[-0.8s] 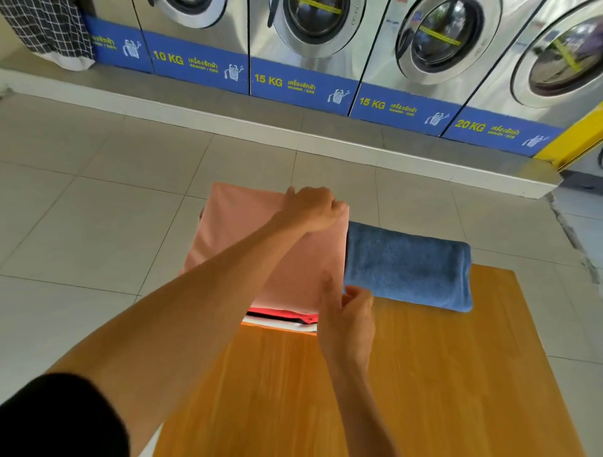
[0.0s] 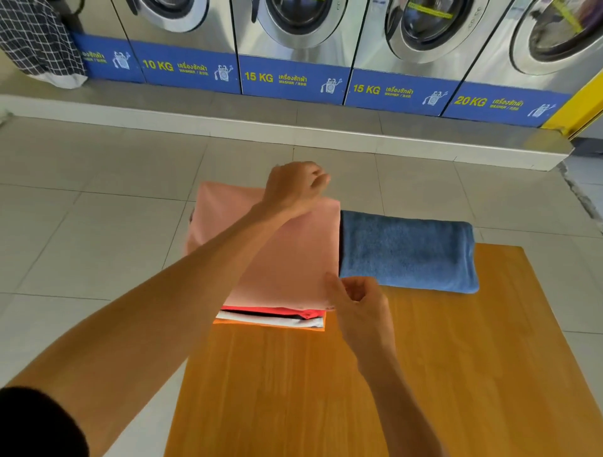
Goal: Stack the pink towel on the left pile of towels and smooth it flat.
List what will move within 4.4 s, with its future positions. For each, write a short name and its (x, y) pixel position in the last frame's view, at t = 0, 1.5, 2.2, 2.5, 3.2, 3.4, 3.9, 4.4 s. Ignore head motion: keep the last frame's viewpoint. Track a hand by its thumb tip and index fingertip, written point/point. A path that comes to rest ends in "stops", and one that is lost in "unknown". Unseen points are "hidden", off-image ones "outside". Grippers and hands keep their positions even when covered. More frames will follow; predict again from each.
folded pink towel: (269, 245) (259, 247) (257, 246) (256, 248) (256, 249) (258, 250) stops
left hand: (326, 174)/(316, 186) (211, 190)/(207, 217) (198, 183)/(194, 209) (183, 230)/(186, 255) (184, 231)/(179, 244) (183, 237)/(172, 230) (234, 245)/(214, 213) (251, 224)/(240, 195)
right hand: (331, 271)/(338, 282) (318, 192)/(333, 223) (317, 199)/(323, 224) (316, 274)/(322, 306) (321, 280)/(322, 304) (333, 260)/(346, 258) (297, 220)/(314, 193) (276, 221)/(286, 193)

